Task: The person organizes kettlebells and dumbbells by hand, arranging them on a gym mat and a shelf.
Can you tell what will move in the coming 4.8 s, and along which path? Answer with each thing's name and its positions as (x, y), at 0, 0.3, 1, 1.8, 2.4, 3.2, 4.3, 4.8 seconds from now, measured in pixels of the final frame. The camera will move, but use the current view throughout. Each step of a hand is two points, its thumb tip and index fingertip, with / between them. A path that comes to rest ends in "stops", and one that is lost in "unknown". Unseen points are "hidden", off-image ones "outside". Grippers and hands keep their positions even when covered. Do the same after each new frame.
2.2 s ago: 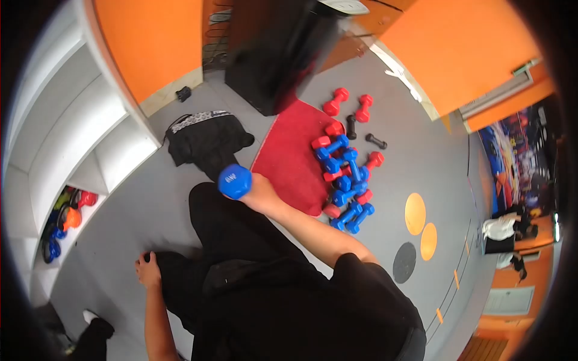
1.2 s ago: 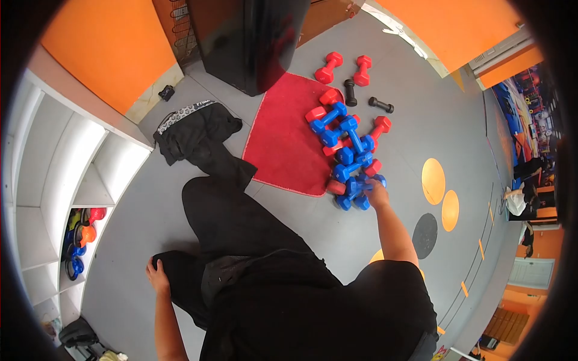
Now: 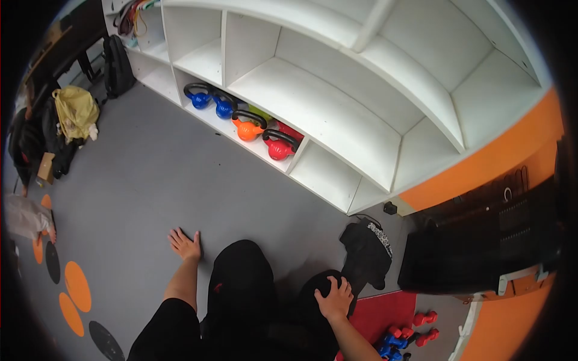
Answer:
red kettlebell: (280, 146) (280, 146) (275, 147) (213, 236) (214, 235) stops
red kettlebell: (290, 133) (290, 133) (290, 133) (290, 133) (290, 133) (284, 132) (240, 198) (258, 195)
right hand: (318, 292)/(332, 278) (316, 283)/(326, 271) (270, 144)/(275, 130) (210, 236)/(208, 236) (210, 226)/(210, 228) (277, 127)/(286, 110) (230, 204)/(231, 201) (254, 185)/(255, 183)

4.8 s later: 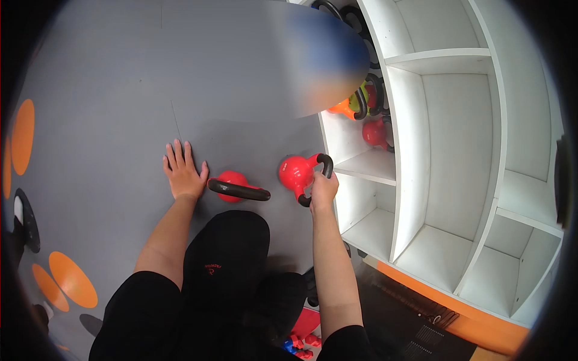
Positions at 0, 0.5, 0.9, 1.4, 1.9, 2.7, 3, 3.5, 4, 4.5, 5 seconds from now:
red kettlebell: (235, 187) (235, 187) (235, 187) (235, 187) (235, 187) (251, 200) (305, 247) (316, 331) (303, 333) stops
red kettlebell: (301, 175) (305, 175) (310, 186) (317, 287) (320, 358) (287, 349) (288, 349) (285, 350) (284, 344) (283, 342) (280, 342)
right hand: (316, 173)/(319, 172) (316, 172)/(317, 169) (306, 193)/(309, 190) (311, 293)/(315, 286) outside/(318, 360) (285, 347)/(286, 346) (287, 348)/(287, 346) (284, 348)/(285, 347) (282, 346)/(283, 344) (281, 343)/(284, 343) (292, 343)/(307, 348)

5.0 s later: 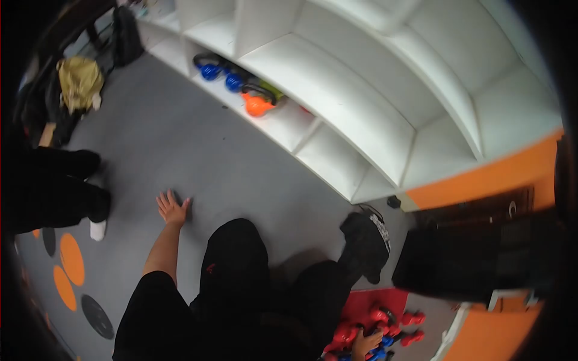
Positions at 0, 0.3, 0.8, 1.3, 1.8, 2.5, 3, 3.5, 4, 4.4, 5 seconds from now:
red kettlebell: (306, 110) (306, 110) (306, 110) (307, 99) (303, 113) (228, 199) (231, 196) (231, 196) (231, 196) (231, 196) (225, 202)
orange kettlebell: (258, 103) (258, 103) (258, 103) (258, 103) (258, 103) (258, 103) (258, 103) (251, 118) (308, 246) (326, 257) (321, 265)
right hand: (362, 330)/(381, 328) (310, 229)/(317, 218) (275, 104)/(284, 96) (303, 89)/(324, 84) (293, 108)/(298, 109) (214, 202)/(217, 199) (235, 119)/(250, 98) (240, 121)/(247, 122) (303, 243)/(308, 243) (312, 253)/(312, 253) (303, 278)/(303, 274)

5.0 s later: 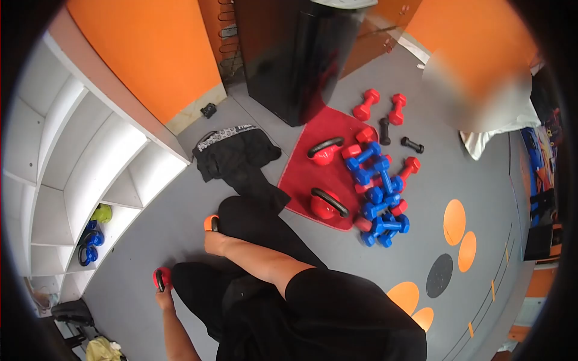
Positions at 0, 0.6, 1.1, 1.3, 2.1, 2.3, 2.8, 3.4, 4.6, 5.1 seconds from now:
red kettlebell: (162, 279) (174, 302) (229, 346) (228, 345) (225, 344) (224, 345) (210, 342) (207, 271) (346, 237) (348, 243)
orange kettlebell: (212, 225) (213, 223) (212, 222) (216, 214) (336, 171) stops
left hand: (166, 282)/(167, 286) (175, 301)/(179, 306) (230, 345)/(234, 352) (223, 342)/(226, 344) (221, 342)/(222, 343) (220, 342)/(221, 344) (207, 340)/(209, 343) (227, 295)/(223, 280) (192, 279)/(183, 270) (178, 292)/(178, 295)
right hand: (217, 247)/(216, 244) (219, 245)/(219, 242) (210, 243)/(213, 243) (211, 235)/(212, 235) (332, 169)/(327, 162) (331, 168)/(330, 166) (335, 171)/(342, 160) (233, 281)/(225, 271) (354, 247)/(360, 238) (354, 239)/(353, 226)

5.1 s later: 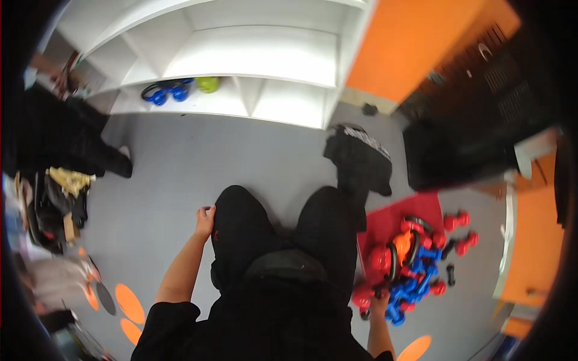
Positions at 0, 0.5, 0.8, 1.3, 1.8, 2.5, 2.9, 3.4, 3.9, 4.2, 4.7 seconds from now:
lime green kettlebell: (208, 84) (208, 84) (208, 84) (208, 84) (208, 84) (204, 93) (226, 171) (258, 191) stops
red kettlebell: hidden hidden (208, 70) (208, 70) (208, 70) (208, 70) (208, 70) (208, 70) (208, 70) (207, 72) (201, 95)
left hand: (214, 207)/(208, 207) (181, 197)/(167, 200) (180, 194)/(164, 199) unknown
right hand: (372, 299)/(381, 290) (332, 208)/(336, 193) (259, 150)/(276, 143) unknown

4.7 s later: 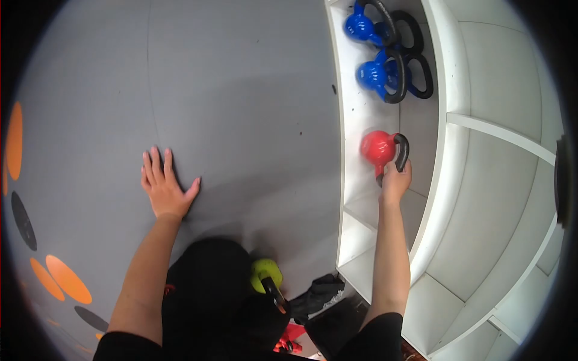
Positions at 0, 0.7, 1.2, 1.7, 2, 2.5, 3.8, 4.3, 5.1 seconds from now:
lime green kettlebell: (266, 278) (266, 278) (266, 278) (268, 279) (265, 274) (268, 278) (255, 283) (258, 285) (261, 287)
red kettlebell: (382, 150) (305, 285) (303, 296) (310, 302) (310, 299) (310, 299) (296, 310) outside (294, 345)
left hand: (194, 178)/(167, 148) (197, 180)/(169, 153) (261, 248)/(251, 217) (278, 311)/(285, 309) (274, 304)/(282, 305) (285, 307)/(288, 302) (237, 316)/(247, 319) (250, 320)/(254, 324) (259, 322)/(265, 324)
right hand: (389, 164)/(392, 159) (312, 298)/(316, 296) (310, 310)/(317, 303) (314, 314)/(318, 309) (315, 312)/(318, 308) (313, 312)/(317, 308) (306, 318)/(307, 317) outside (300, 352)/(299, 352)

